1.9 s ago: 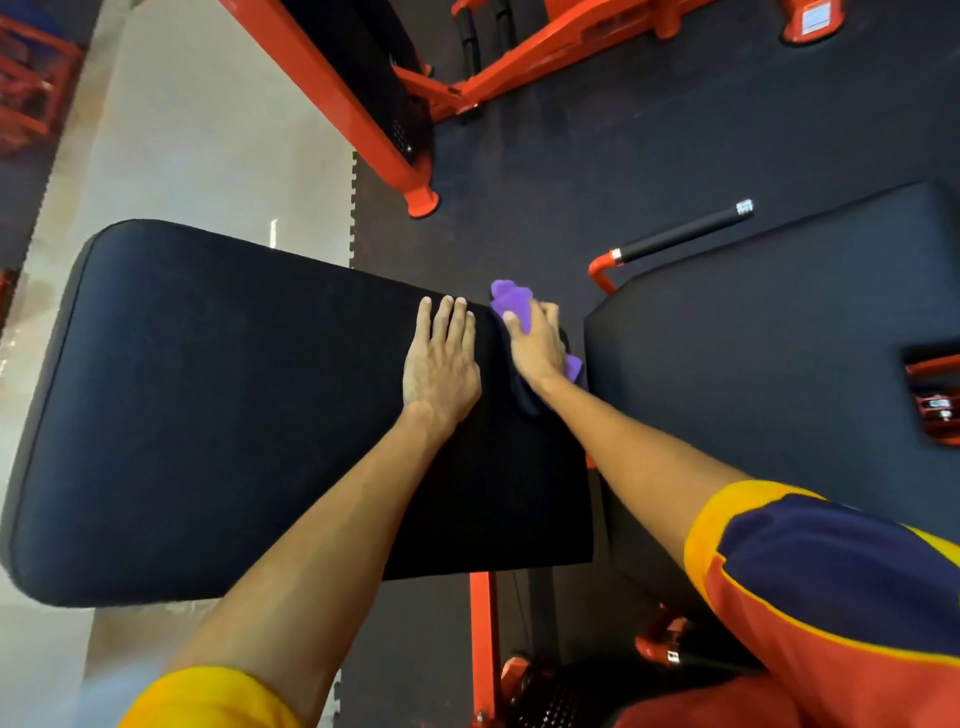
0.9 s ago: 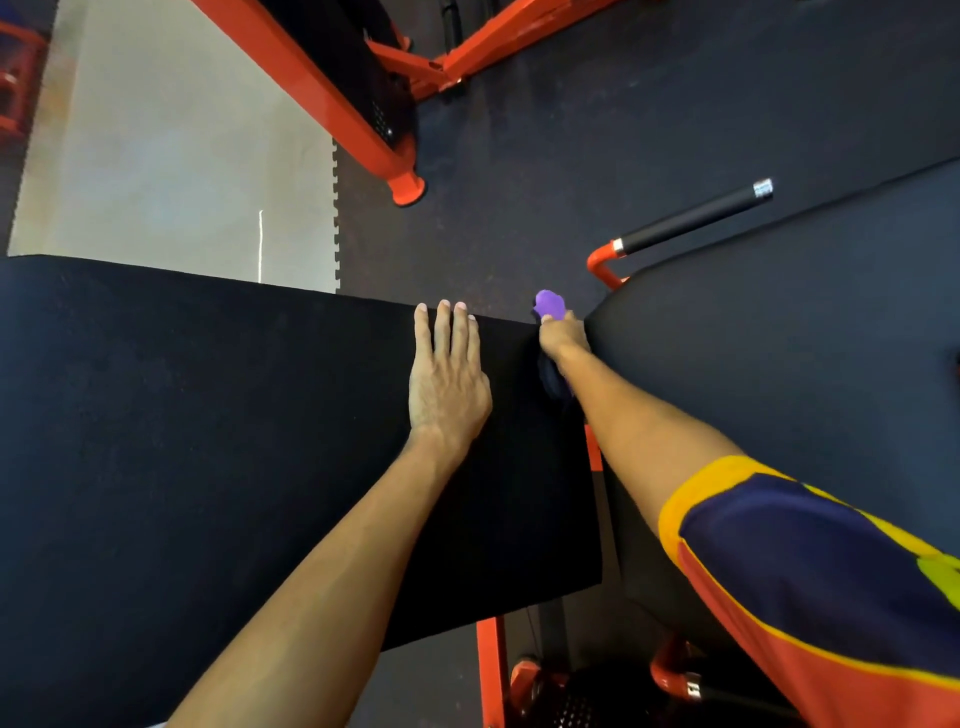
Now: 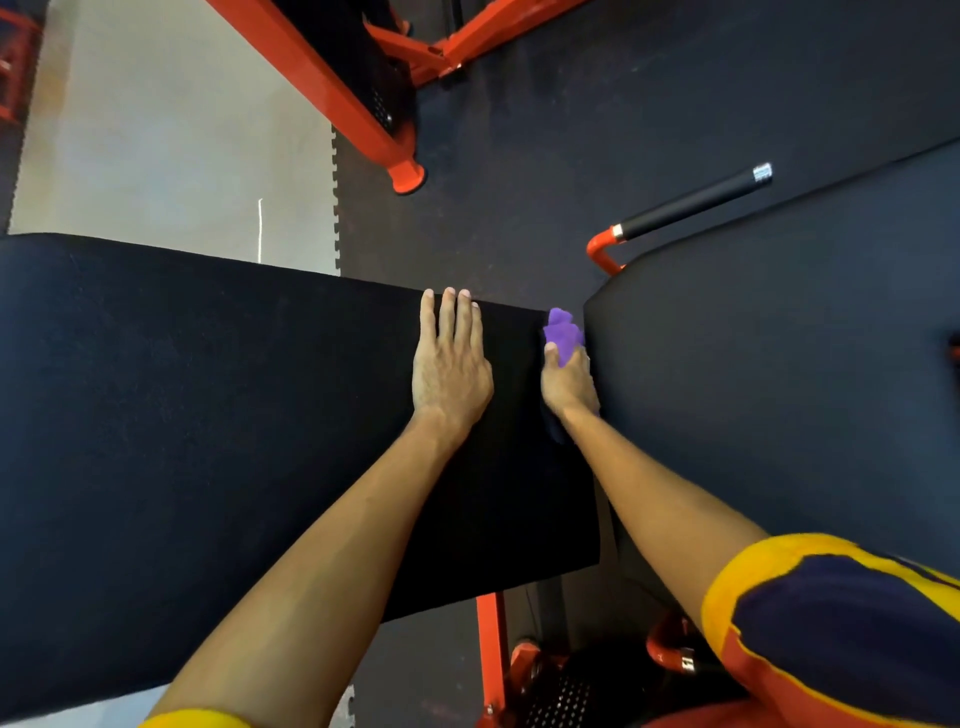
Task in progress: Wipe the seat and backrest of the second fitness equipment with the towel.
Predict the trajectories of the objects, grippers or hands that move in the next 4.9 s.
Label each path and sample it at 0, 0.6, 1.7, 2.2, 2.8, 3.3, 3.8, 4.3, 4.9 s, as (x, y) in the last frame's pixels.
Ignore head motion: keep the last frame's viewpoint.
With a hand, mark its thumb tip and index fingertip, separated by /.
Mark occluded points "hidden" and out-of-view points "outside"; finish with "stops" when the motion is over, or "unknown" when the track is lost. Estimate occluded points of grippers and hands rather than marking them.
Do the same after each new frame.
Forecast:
purple and black towel: (562, 348) (564, 415) (583, 529) (576, 533) (567, 537) (554, 502) (523, 519) (674, 465) outside
left hand: (486, 348)/(472, 294) (498, 409)/(491, 357) (516, 471)/(504, 412) (517, 470)/(504, 411) (506, 485)/(501, 427) (459, 495)/(444, 429) (455, 492)/(442, 429) (603, 418)/(577, 408) outside
right hand: (556, 344)/(578, 342) (547, 406)/(576, 397) (574, 512)/(604, 504) unknown

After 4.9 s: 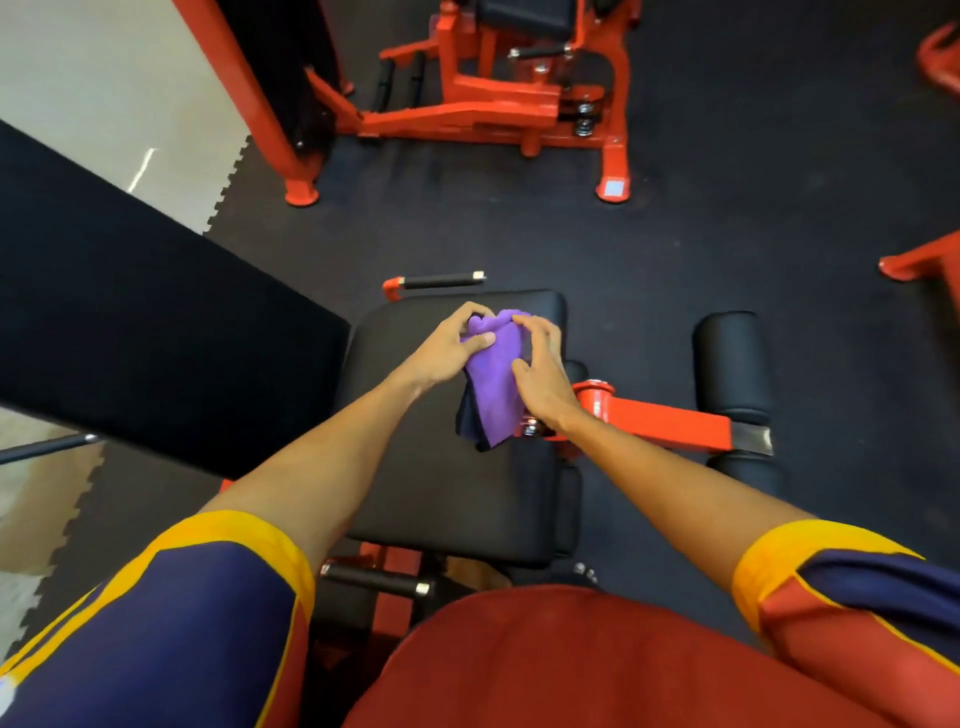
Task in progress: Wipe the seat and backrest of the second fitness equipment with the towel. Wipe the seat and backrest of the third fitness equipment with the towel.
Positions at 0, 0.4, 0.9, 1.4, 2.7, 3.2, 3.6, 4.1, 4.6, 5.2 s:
purple and black towel: (494, 375) (677, 388) outside outside hidden hidden hidden hidden hidden outside
left hand: (487, 340)/(489, 328) (672, 356)/(695, 337) outside outside unknown
right hand: (523, 371)/(514, 324) (725, 378)/(735, 368) outside outside unknown

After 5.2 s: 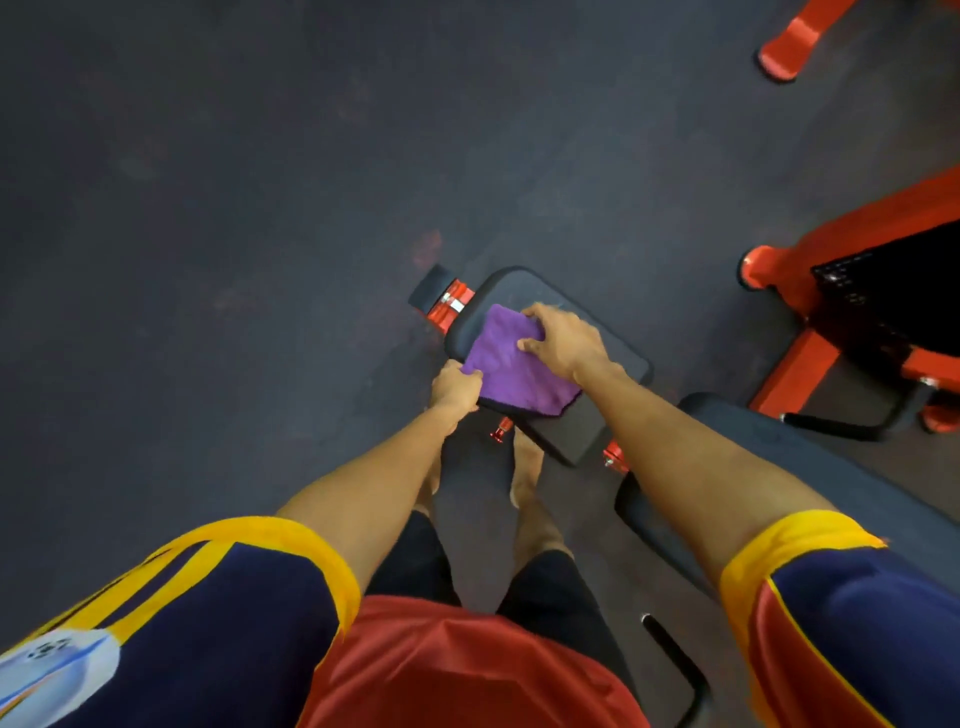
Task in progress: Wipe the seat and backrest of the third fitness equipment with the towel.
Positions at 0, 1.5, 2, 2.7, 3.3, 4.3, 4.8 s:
purple and black towel: (519, 362) (534, 322) (513, 276) (530, 280) (572, 301) (572, 335) (574, 349)
left hand: (479, 377)/(474, 380) (450, 359)/(444, 344) (449, 350)/(449, 338) (449, 332)/(448, 315) (484, 291)/(482, 272) (487, 292)/(488, 268) (522, 274)/(529, 263)
right hand: (521, 340)/(527, 318) (521, 359)/(494, 332) (470, 306)/(475, 288) (498, 251)/(511, 260) (540, 277)/(559, 286) (534, 331)/(567, 303) (529, 353)/(562, 320)

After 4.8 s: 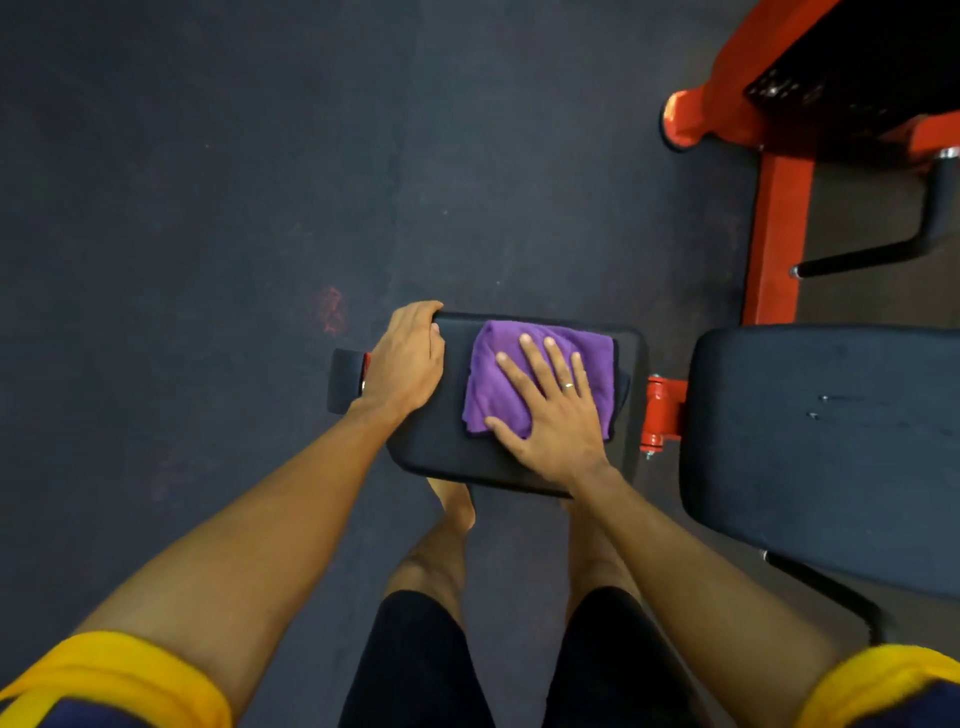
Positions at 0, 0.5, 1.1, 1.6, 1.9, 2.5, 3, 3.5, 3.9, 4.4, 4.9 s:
purple and black towel: (542, 380) (573, 352) (597, 331) (585, 360) (558, 418) (581, 454) (573, 482) (572, 481) (590, 488) (627, 469) (648, 419)
left hand: (428, 326)/(431, 304) (447, 328)/(446, 308) (450, 330)/(449, 311) (453, 328)/(453, 310) (452, 331)/(453, 312) (477, 358)/(493, 314) (495, 382)/(521, 351) (558, 397)/(579, 358) (557, 397)/(582, 355) (581, 379)/(601, 337) (577, 380)/(600, 337)
right hand: (492, 415)/(508, 352) (522, 384)/(545, 323) (546, 305)/(567, 315) (529, 340)/(576, 311) (501, 420)/(529, 380) (529, 424)/(583, 411) (549, 457)/(586, 455) (540, 454)/(589, 479) (552, 462)/(595, 463) (648, 450)/(660, 456) (631, 391)/(662, 379)

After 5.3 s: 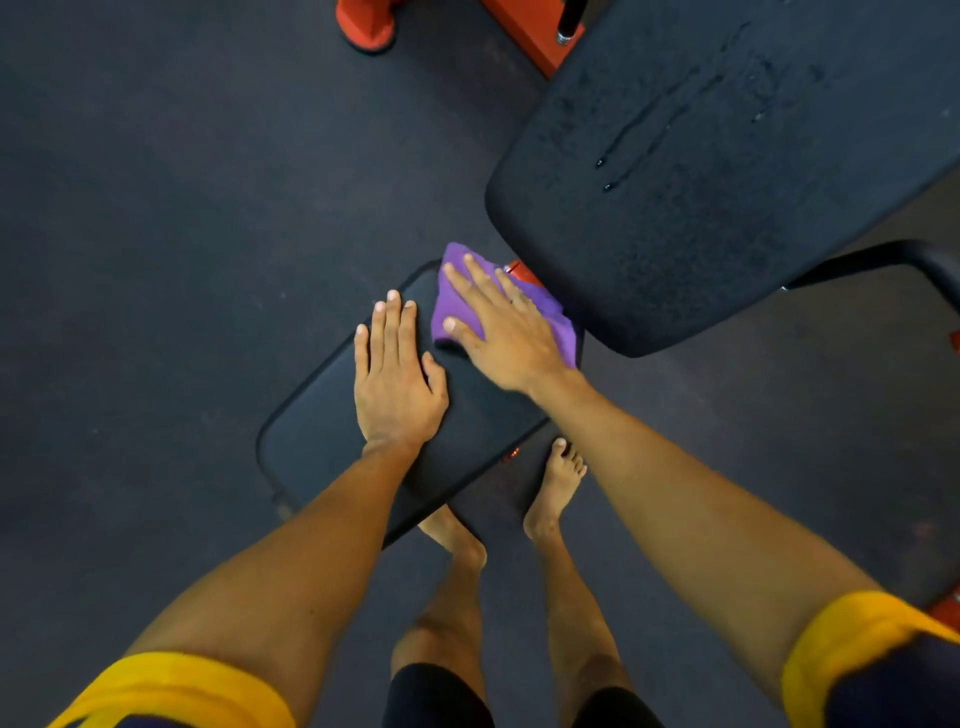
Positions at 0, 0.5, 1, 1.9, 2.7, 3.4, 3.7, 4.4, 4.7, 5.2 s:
purple and black towel: (498, 308) (494, 310) (508, 326) (396, 291) (458, 281) (485, 325) (485, 322) (571, 228) (526, 191) (528, 214)
left hand: (421, 354)/(399, 303) (422, 354)/(399, 304) (417, 350)/(386, 305) (351, 393)/(312, 363) (353, 393)/(313, 363) (353, 391)/(314, 362) (390, 396)/(358, 355) (482, 310)/(451, 273) stops
right hand: (450, 323)/(456, 267) (454, 353)/(450, 283) (462, 332)/(479, 279) (328, 335)/(356, 303) (412, 276)/(447, 245) (463, 356)/(462, 305) (501, 359)/(477, 314) (558, 312)/(510, 243) (515, 262)/(475, 213) (527, 281)/(475, 249)

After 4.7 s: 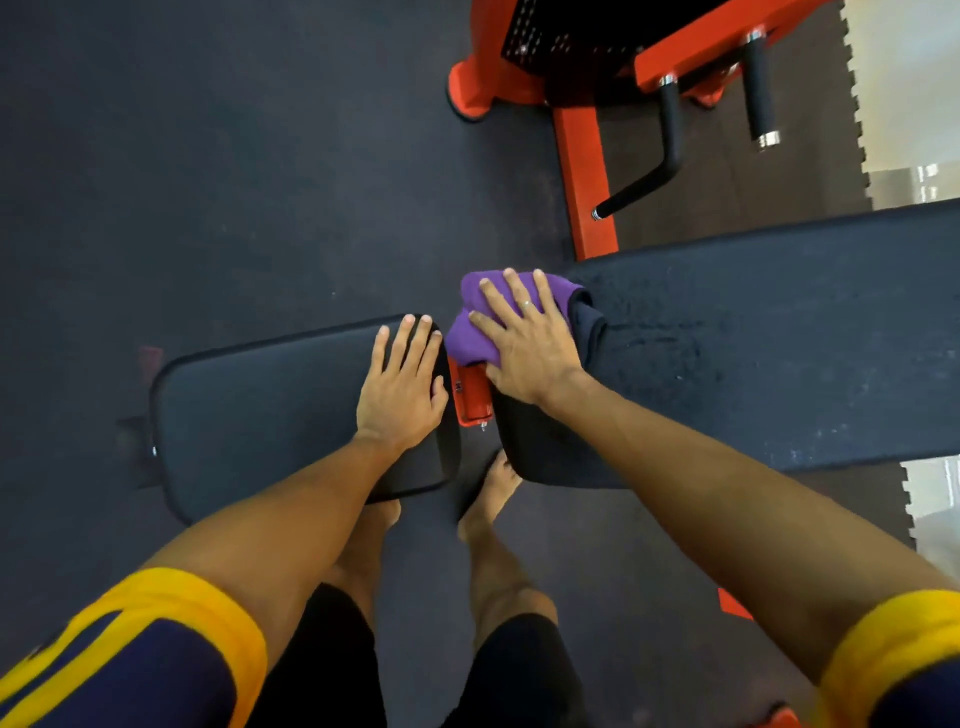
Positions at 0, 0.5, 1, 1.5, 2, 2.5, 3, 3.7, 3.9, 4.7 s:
purple and black towel: (519, 318) (510, 333) (509, 337) (508, 305) (543, 286) (548, 305) (541, 381) (547, 423) (543, 448) (602, 462)
left hand: (436, 378)/(429, 333) (436, 378)/(427, 331) (439, 380)/(427, 335) (440, 374)/(425, 331) (440, 376)/(425, 331) (438, 377)/(425, 333) (442, 425)/(430, 381) (450, 455)/(434, 410) (454, 463)/(438, 419) (463, 468)/(439, 426)
right hand: (482, 361)/(474, 307) (482, 380)/(458, 331) (488, 395)/(465, 349) (482, 359)/(475, 316) (494, 330)/(494, 277) (541, 366)/(506, 316) (532, 445)/(498, 397) (518, 475)/(495, 421) (550, 505)/(504, 480) (607, 517)/(557, 488)

